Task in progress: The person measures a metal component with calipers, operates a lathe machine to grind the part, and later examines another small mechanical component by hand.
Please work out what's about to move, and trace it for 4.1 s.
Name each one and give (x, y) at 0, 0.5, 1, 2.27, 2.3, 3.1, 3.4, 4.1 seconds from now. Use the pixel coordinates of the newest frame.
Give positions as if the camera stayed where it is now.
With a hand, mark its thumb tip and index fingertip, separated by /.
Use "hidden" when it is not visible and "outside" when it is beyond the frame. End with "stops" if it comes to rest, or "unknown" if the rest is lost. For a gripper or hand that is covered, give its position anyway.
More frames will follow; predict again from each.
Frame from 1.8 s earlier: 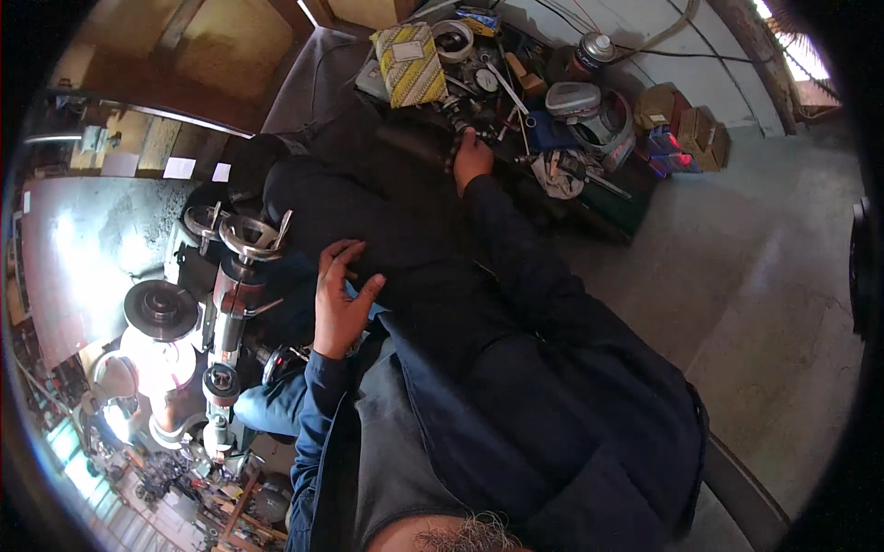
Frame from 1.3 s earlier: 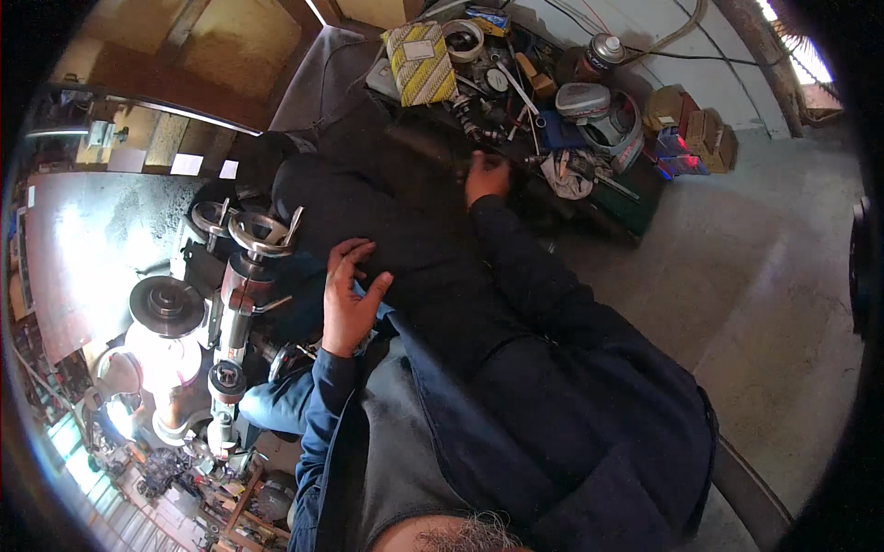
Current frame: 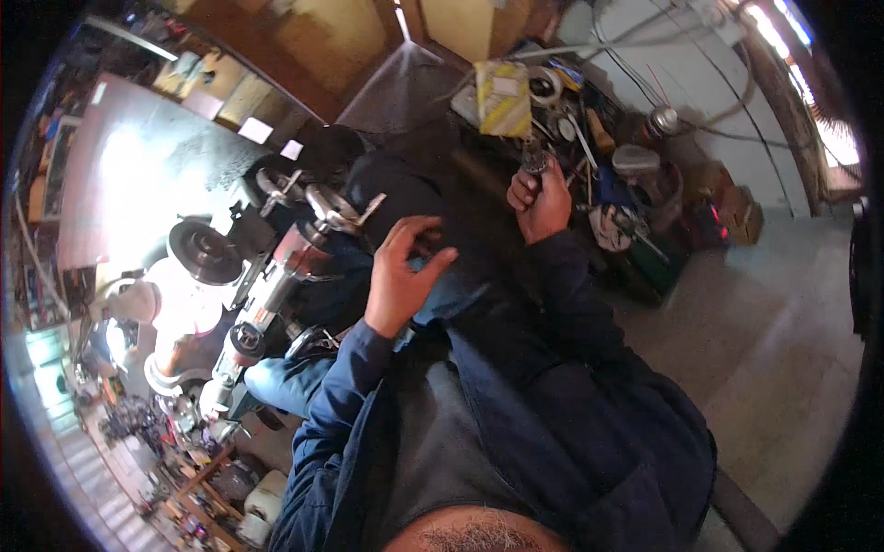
short steel camshaft: (535, 160) (436, 214) (401, 254) (329, 344) (324, 344) (268, 310) stops
left hand: (450, 253)/(438, 220) (439, 237)/(408, 207) (411, 270)/(377, 248) (327, 363)/(310, 349) (322, 361)/(304, 350) (243, 350)/(242, 340) (243, 349)/(241, 341) (250, 348)/(248, 341)
right hand: (554, 165)/(538, 152) (445, 192)/(416, 192) (403, 263)/(373, 230) (340, 350)/(332, 338) (336, 349)/(325, 336) (275, 304)/(259, 302) (280, 301)/(265, 297) (282, 306)/(268, 299)

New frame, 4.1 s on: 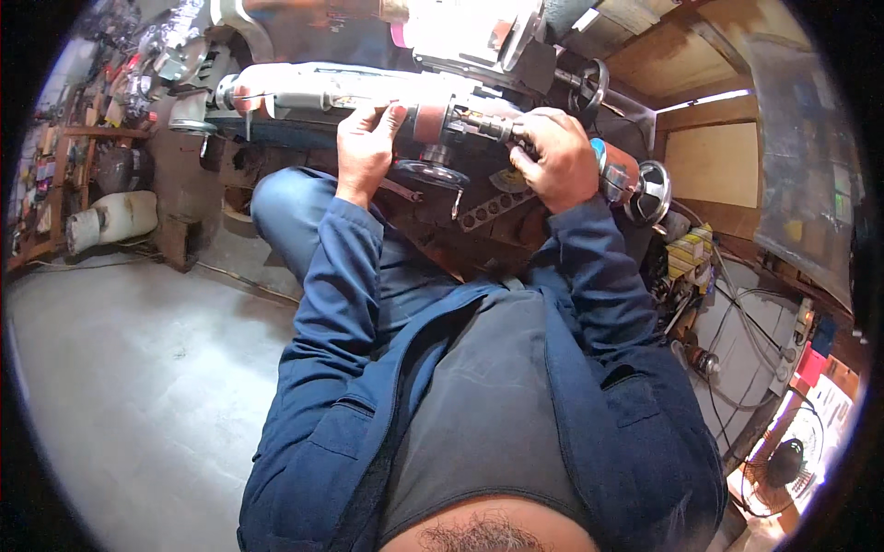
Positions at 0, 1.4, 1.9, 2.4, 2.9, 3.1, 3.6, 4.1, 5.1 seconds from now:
short steel camshaft: hidden hidden (591, 76) (368, 88) (379, 93) (375, 95) (386, 92) (398, 89) (372, 95)
knurled steel tailstock knob: (228, 92) (228, 92) (228, 92) (228, 92) (228, 92) (228, 92) (245, 84) (246, 80) (248, 89)
left hand: (402, 108)/(404, 98) (385, 112)/(384, 102) (403, 122)/(411, 113) (414, 123)/(415, 116) (414, 125)/(417, 117) (299, 126)/(307, 123) (228, 81)/(237, 68) (175, 113)/(223, 82) (236, 71)/(239, 58)
right hand: (518, 147)/(522, 127) (657, 286)/(657, 294) (606, 82)/(582, 56) (373, 103)/(375, 79) (386, 107)/(391, 90) (381, 111)/(386, 89) (401, 105)/(406, 79) (415, 105)/(417, 77) (432, 82)/(442, 28)

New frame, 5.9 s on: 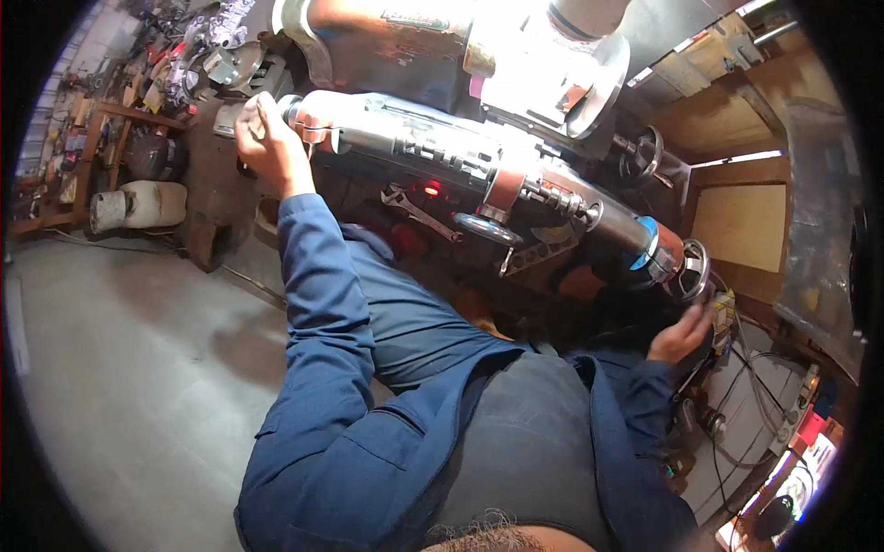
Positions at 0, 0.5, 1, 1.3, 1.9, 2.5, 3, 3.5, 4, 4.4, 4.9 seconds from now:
short steel camshaft: (442, 152) (460, 168) (464, 169) (462, 166) (464, 163) (456, 166) (450, 159) (442, 152) (470, 114) stops
short steel camshaft: (561, 200) (561, 200) (561, 200) (561, 200) (561, 200) (561, 200) (561, 200) (561, 200) (584, 158) (592, 162) (601, 174)
chrome spoked tailstock handwheel: (691, 270) (692, 268) (694, 266) (692, 267) (693, 266) (690, 268) (690, 267) (695, 268) (716, 240) (712, 237) (705, 232)
knurled steel tailstock knob: (287, 110) (284, 113) (284, 113) (284, 113) (284, 113) (284, 113) (284, 113) (291, 95) (298, 79) (293, 83) (329, 87)
orange and steel grinder swing carriage: (507, 182) (507, 182) (507, 182) (507, 182) (507, 182) (507, 182) (507, 182) (509, 179) (535, 139) stops
left hand: (264, 98)/(265, 99) (450, 168)/(460, 134) (448, 161)/(446, 150) (448, 152)/(446, 140) (471, 184)/(494, 140) (456, 184)/(485, 141) (458, 181)/(485, 136) (330, 101)/(326, 88) (365, 53)/(358, 56) (253, 52)/(287, 43) (285, 39)/(320, 27)
right hand: (693, 297)/(698, 282) (690, 290)/(691, 281) (697, 284)/(701, 274) (695, 281)/(699, 275) (701, 277)/(700, 268) (689, 284)/(687, 278) (687, 284)/(691, 282) (654, 246)/(672, 230) (672, 187)/(678, 184) (669, 187)/(673, 182) (673, 199)/(678, 191)

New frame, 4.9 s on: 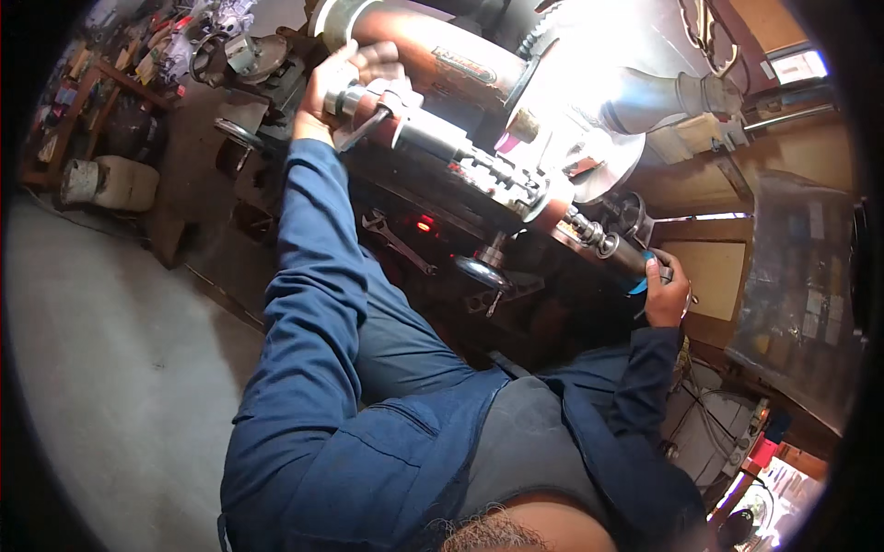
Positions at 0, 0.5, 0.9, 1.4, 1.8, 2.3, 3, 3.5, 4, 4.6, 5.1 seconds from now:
short steel camshaft: (497, 171) (504, 167) (501, 165) (497, 162) (498, 162) (491, 162) (476, 159) (460, 164) (443, 170) (449, 166) (452, 164)
short steel camshaft: (586, 229) (589, 225) (588, 221) (587, 221) (588, 220) (583, 218) (568, 212) (549, 222) (544, 236) stops
chrome spoked tailstock handwheel: (681, 294) (678, 292) (673, 293) (670, 291) (670, 291) (666, 289) (703, 287) (684, 282) (681, 279) (684, 278) (648, 309)
knurled steel tailstock knob: (338, 99) (340, 88) (337, 87) (336, 85) hidden hidden hidden (299, 88) hidden hidden (291, 89)
orange and steel grinder swing carriage: (552, 203) (557, 199) (554, 197) (553, 195) (554, 194) (546, 195) (518, 187) (496, 193) (487, 204) stops
left hand: (320, 40)/(358, 37) (423, 86)/(423, 55) (410, 84)/(410, 44) (402, 84)/(409, 46) (418, 80)/(408, 50) (411, 72)/(407, 51) (402, 59)/(395, 41) (468, 173)/(472, 149) (455, 179)/(470, 165) (460, 172)/(477, 165) (460, 168)/(476, 162)
right hand: (652, 260)/(656, 253) (691, 262)/(692, 252) (706, 297)/(701, 283) (690, 275)/(678, 264) (695, 279)/(690, 253) (672, 311)/(674, 283) (682, 324)/(671, 289) (687, 270)/(673, 246) (624, 248)/(618, 245) (667, 247)/(653, 239) (673, 284)/(677, 260)

